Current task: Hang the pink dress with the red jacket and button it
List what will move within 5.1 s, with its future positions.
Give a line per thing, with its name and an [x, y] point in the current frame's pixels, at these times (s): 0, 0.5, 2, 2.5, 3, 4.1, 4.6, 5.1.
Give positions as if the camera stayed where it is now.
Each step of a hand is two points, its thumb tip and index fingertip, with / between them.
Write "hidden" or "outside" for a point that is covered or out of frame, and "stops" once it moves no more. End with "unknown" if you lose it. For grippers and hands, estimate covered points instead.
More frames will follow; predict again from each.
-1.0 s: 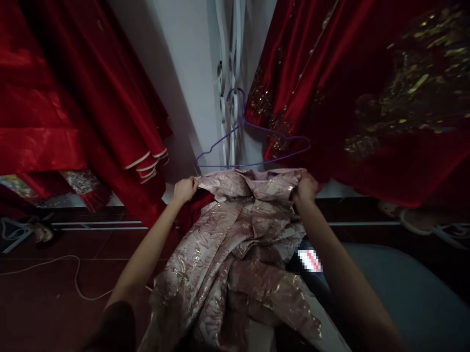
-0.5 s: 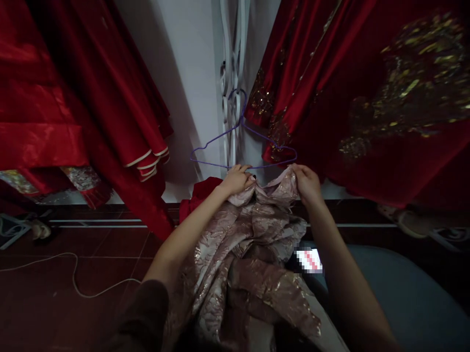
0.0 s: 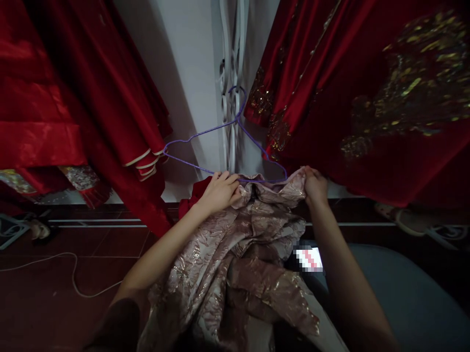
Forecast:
pink brocade dress: [241, 243] [239, 242] [241, 236] [239, 234] [239, 233] [240, 235] [235, 240] [235, 240]
red jacket: [196, 193] [196, 193] [196, 193] [196, 193] [196, 193] [194, 181] [209, 189] [201, 182]
purple wire hanger: [237, 133] [237, 133] [247, 129] [246, 129] [244, 131] [241, 131] [239, 125] [239, 125]
left hand: [241, 191]/[237, 191] [245, 191]/[242, 190] [189, 179]/[190, 178] [199, 154]/[199, 157] [197, 182]/[196, 185] [212, 125]/[208, 134] [225, 132]/[219, 140] [215, 130]/[216, 142]
right hand: [306, 167]/[303, 171] [298, 155]/[294, 158] [288, 128]/[286, 131] [284, 132]/[283, 136] [277, 138]/[276, 142] [274, 141]/[273, 148] [247, 151]/[251, 155] [234, 158]/[229, 166]

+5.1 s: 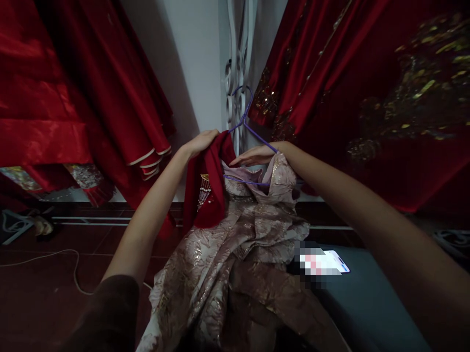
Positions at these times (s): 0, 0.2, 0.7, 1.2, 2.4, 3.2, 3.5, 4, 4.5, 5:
red jacket: [206, 183] [208, 180] [218, 172] [237, 158] [243, 186] [246, 181] stops
left hand: [221, 131]/[222, 143] [223, 130]/[223, 143] [226, 145]/[220, 148] [222, 150]/[224, 148] [254, 162]/[248, 168] [243, 175]/[239, 174] [246, 177]/[240, 174] [248, 176]/[243, 172] [245, 177]/[244, 172] [245, 178]/[248, 174]
right hand: [239, 160]/[234, 167] [240, 162]/[241, 161] [277, 142]/[275, 135] [308, 155]/[310, 146] [243, 174]/[248, 170] [248, 179]/[247, 172] [249, 174]/[249, 167] [247, 175]/[247, 170] stops

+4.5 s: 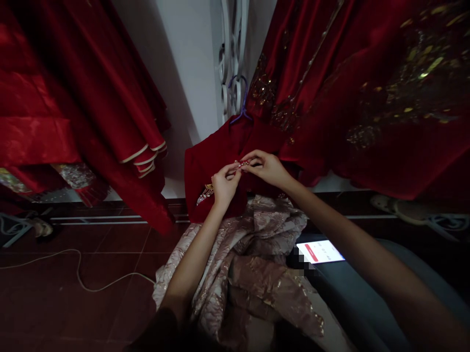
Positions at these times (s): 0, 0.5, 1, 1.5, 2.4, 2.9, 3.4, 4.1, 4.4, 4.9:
left hand: [242, 170]/[240, 165] [242, 171]/[245, 167] [237, 170]/[239, 165] [233, 169]/[231, 162] [237, 180]/[239, 178] [207, 180]/[209, 180] [211, 180]/[212, 180] [215, 185]/[214, 183] [214, 204]/[215, 198] [223, 204]/[222, 200]
right hand: [242, 169]/[243, 162] [244, 171]/[244, 163] [245, 181]/[250, 163] [266, 191]/[261, 177] [247, 191]/[241, 186] [226, 186]/[221, 182] [221, 184]/[216, 181] [220, 180]/[217, 179] [243, 190]/[239, 191] [245, 208]/[246, 201]

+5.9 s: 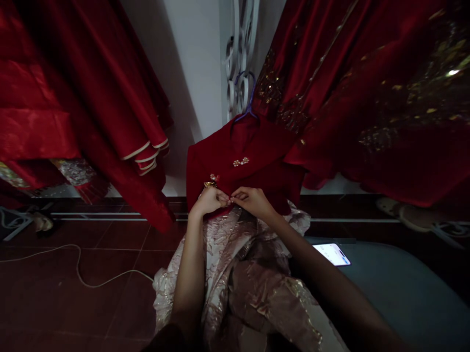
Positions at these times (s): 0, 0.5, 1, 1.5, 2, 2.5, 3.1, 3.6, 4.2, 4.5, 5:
left hand: [226, 205]/[230, 203] [220, 205]/[226, 202] [229, 208]/[228, 202] [230, 207]/[229, 203] [229, 205]/[228, 203] [229, 203]/[229, 202] [216, 180]/[219, 181] [222, 179]/[226, 180] [246, 167]/[243, 163] [247, 163]/[248, 161] [247, 162]/[250, 160]
right hand: [234, 200]/[232, 198] [235, 201]/[234, 196] [248, 192]/[246, 191] [238, 203]/[234, 200] [236, 204]/[233, 200] [235, 203]/[234, 199] [248, 207]/[242, 203] [251, 212]/[244, 208] [278, 217]/[267, 214] [278, 217]/[268, 214] [250, 154]/[245, 149]

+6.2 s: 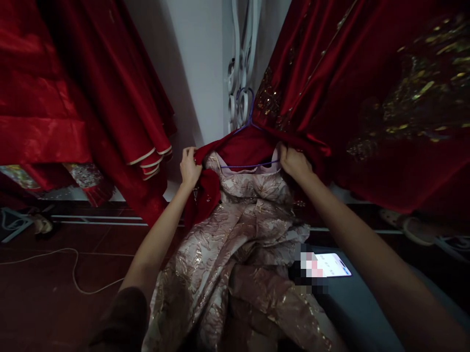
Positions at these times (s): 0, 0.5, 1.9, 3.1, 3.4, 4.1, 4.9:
red jacket: [247, 148] [218, 176] hidden [197, 207] stops
left hand: [197, 162]/[199, 150] [208, 188]/[210, 189] [244, 176]/[241, 176] [260, 192]/[256, 194] [249, 172]/[251, 173] [190, 178]/[191, 179] [195, 159]/[198, 161]
right hand: [282, 147]/[284, 149] [287, 143]/[290, 155] [288, 179]/[285, 179] [301, 140]/[299, 140] [289, 142]/[288, 142] [296, 129]/[295, 135] [284, 137]/[288, 149]

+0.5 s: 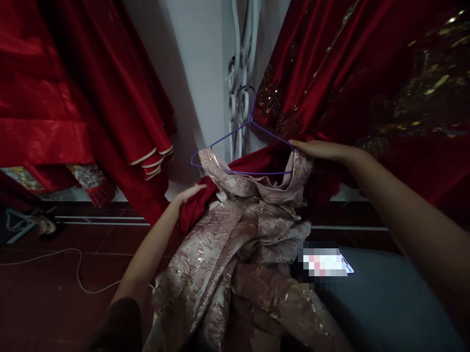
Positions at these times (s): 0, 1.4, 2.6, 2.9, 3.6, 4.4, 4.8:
red jacket: [220, 176] hidden [200, 207] stops
left hand: [210, 188]/[212, 189] [247, 175]/[243, 175] [264, 191]/[259, 193] [252, 171]/[254, 173] [192, 178]/[193, 179] [197, 159]/[200, 161] [205, 201]/[203, 196]
right hand: [290, 142]/[293, 154] [291, 178]/[288, 178] [305, 138]/[302, 138] [293, 141]/[291, 140] [300, 127]/[299, 133] [288, 135]/[291, 148] [288, 137]/[290, 147]

